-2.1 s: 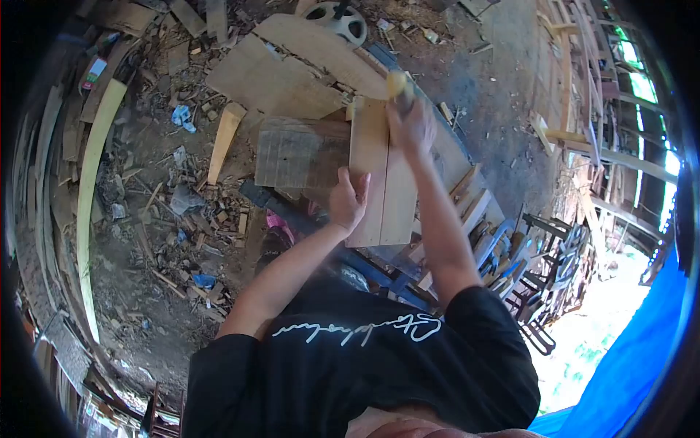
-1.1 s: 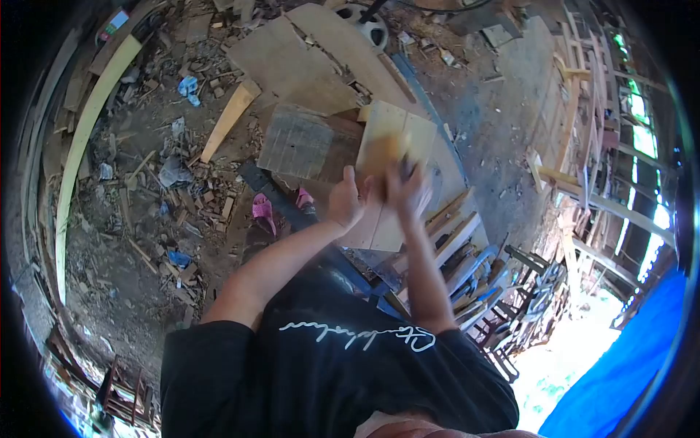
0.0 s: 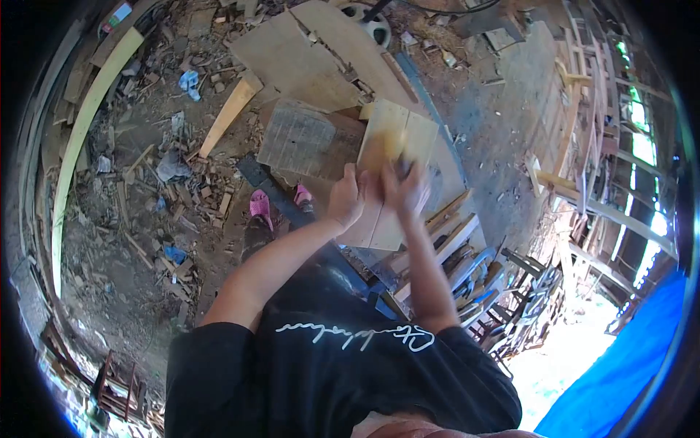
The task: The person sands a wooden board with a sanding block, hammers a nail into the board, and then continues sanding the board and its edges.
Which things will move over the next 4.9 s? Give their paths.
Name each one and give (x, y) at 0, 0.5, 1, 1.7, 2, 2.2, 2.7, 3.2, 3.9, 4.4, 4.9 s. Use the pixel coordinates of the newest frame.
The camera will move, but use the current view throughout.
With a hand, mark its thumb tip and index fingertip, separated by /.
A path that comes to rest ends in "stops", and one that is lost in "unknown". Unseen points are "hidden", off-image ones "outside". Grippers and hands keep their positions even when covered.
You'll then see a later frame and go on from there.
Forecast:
wooden two-plank board (small stool): (388, 175) (389, 171) (390, 167) (383, 176) (388, 177) (387, 172) (389, 168) (392, 174) (397, 185) (403, 186) (394, 192)
wooden sanding block: (398, 155) (386, 180) (386, 190) (406, 140) (402, 154) (397, 166) (386, 181) (383, 191) (391, 280) (405, 264) (426, 225)
left hand: (367, 173)/(356, 173) (366, 176)/(356, 173) (364, 170)/(357, 170) (363, 171)/(356, 170) (366, 173)/(358, 174) (364, 173)/(356, 175) (364, 172)/(357, 170) (366, 173)/(355, 167) (382, 246)/(402, 216) (378, 244)/(403, 223) (390, 224)/(408, 203)
right hand: (387, 166)/(407, 160) (377, 195)/(398, 187) (374, 202)/(397, 193) (393, 145)/(412, 149) (391, 168)/(413, 163) (385, 177)/(405, 171) (377, 187)/(399, 178) (377, 204)/(396, 197) (378, 289)/(387, 295) (391, 270)/(398, 278) (412, 228)/(426, 234)

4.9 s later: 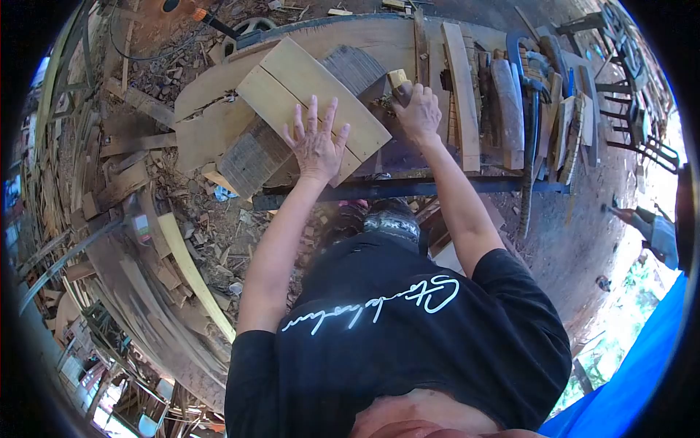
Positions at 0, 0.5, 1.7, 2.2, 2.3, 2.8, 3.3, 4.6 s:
wooden two-plank board (small stool): (313, 112) (314, 105) (305, 112) (303, 105) (301, 105) (300, 102) (290, 108) (279, 117)
wooden sanding block: (401, 87) (400, 90) (366, 119) (345, 82) (356, 100) (355, 92) (339, 102) (318, 117)
left hand: (349, 130)/(336, 101) (361, 152)/(351, 121) (311, 98)/(284, 81) (311, 99)/(288, 79) (315, 100)/(290, 79) (315, 102)/(289, 80) (301, 117)/(273, 94) (284, 108)/(251, 95)
right hand: (394, 103)/(413, 93) (393, 106)/(413, 97) (366, 137)/(382, 119) (341, 96)/(352, 87) (354, 110)/(366, 102) (346, 96)/(360, 94) (338, 112)/(348, 106) (312, 138)/(324, 115)

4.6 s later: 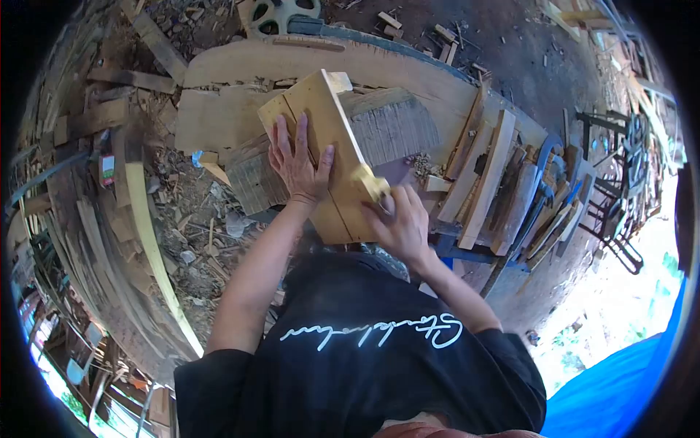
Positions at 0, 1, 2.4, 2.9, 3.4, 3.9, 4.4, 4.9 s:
wooden two-plank board (small stool): (326, 157) (323, 160) (331, 162) (325, 164) (322, 167) (321, 170) (326, 164) (333, 166)
wooden sanding block: (375, 187) (371, 179) (339, 74) (330, 66) (328, 67) (326, 69) (319, 57) (324, 58)
right hand: (364, 209)/(382, 187) (362, 199)/(380, 178) (330, 93)/(348, 82) (320, 82)/(344, 77) (321, 84)/(339, 74) (324, 101)/(342, 88) (311, 73)/(335, 64) (320, 77)/(339, 75)

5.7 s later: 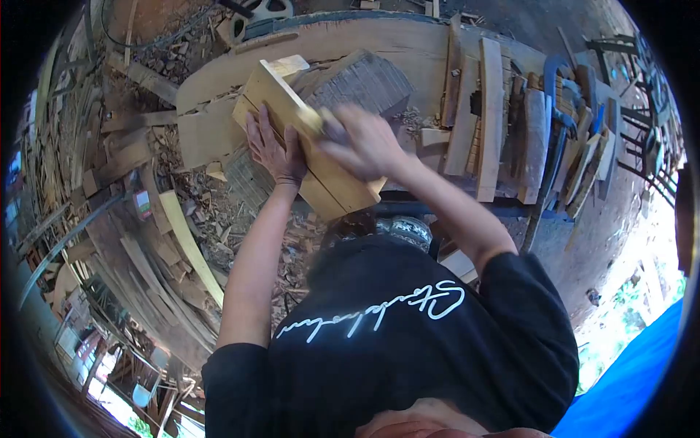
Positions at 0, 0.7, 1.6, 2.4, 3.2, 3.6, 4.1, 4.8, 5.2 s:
wooden two-plank board (small stool): (322, 136) (340, 131) (340, 130) (342, 138) (309, 184) (277, 161) (306, 200) (350, 208) (386, 204)
wooden sanding block: (320, 125) (449, 212) (456, 189) (448, 219) (442, 229) (426, 229) (421, 164) hidden hidden
right hand: (322, 147)/(332, 121) (441, 227)/(456, 222) (447, 205)/(462, 200) (436, 234)/(449, 228) (430, 242)/(442, 238) (416, 243)/(430, 236) (408, 178)/(431, 172) (409, 152)/(406, 140) (561, 172)/(567, 179)

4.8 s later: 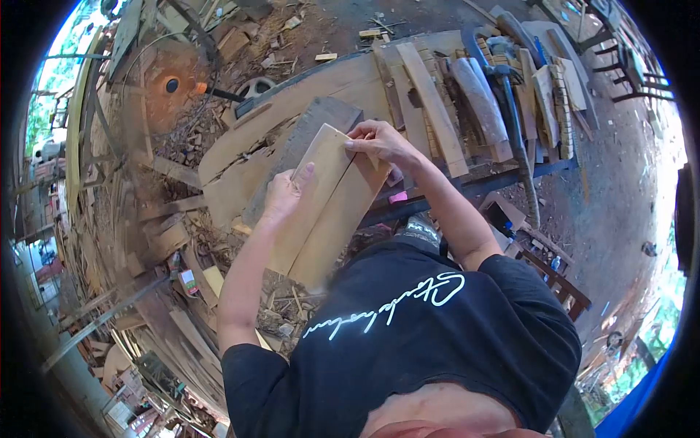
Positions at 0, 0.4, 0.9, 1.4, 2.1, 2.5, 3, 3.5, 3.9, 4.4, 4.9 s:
wooden two-plank board (small stool): (325, 206) (351, 195) (344, 192) (403, 241) (407, 356) (418, 332) (431, 315) stops
blue-handled claw hammer: (506, 88) (506, 88) (520, 115) (446, 311) (394, 352) (385, 351) (416, 338) (445, 343) (448, 346) (442, 332) (440, 332)
left hand: (311, 166)/(302, 183) (341, 152)/(328, 167) (338, 150)/(329, 170) (424, 216)/(414, 217) (416, 361)/(413, 347) (433, 334)/(428, 323) (433, 318)/(443, 308) (423, 316)/(440, 309) stops
right hand: (346, 146)/(349, 142) (514, 113)/(524, 116) (516, 135)/(527, 134) (437, 313)/(433, 315) (383, 351)/(378, 352) (382, 348)/(376, 349) (412, 337)/(406, 337) (441, 338)/(438, 338) (444, 340)/(441, 341) (437, 334)/(436, 336) (434, 331)/(432, 334)

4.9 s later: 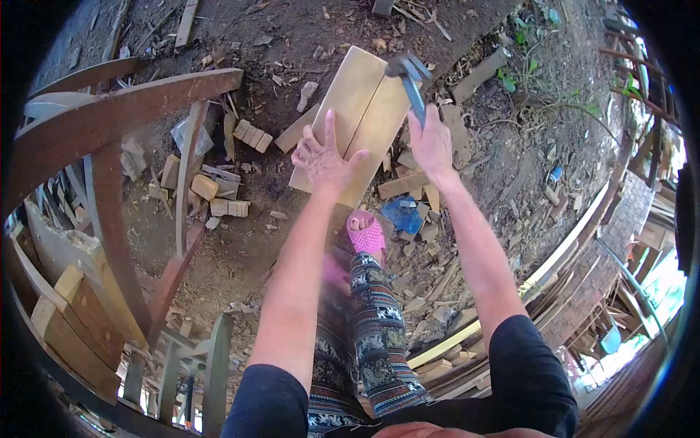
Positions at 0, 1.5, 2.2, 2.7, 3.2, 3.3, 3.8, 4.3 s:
wooden two-plank board (small stool): (354, 124) (361, 133) (356, 133) (353, 143) (355, 141) (355, 143) (354, 142) (353, 135)
blue-handled claw hammer: (412, 88) (430, 230) (357, 213) (371, 210) (375, 213) (383, 218) (334, 210) (330, 191)
left hand: (366, 154)/(329, 113) (390, 123)/(393, 82) (314, 165)/(303, 150) (314, 178)/(302, 159) (326, 186)/(295, 164) (325, 185)/(295, 162) (331, 190)/(295, 181) (333, 190)/(303, 183)
right hand: (411, 114)/(423, 114) (424, 247)/(426, 254) (363, 231)/(374, 227) (375, 233)/(385, 231) (382, 232)/(390, 231) (389, 238)/(392, 235) (346, 230)/(356, 226) (344, 202)/(358, 198)

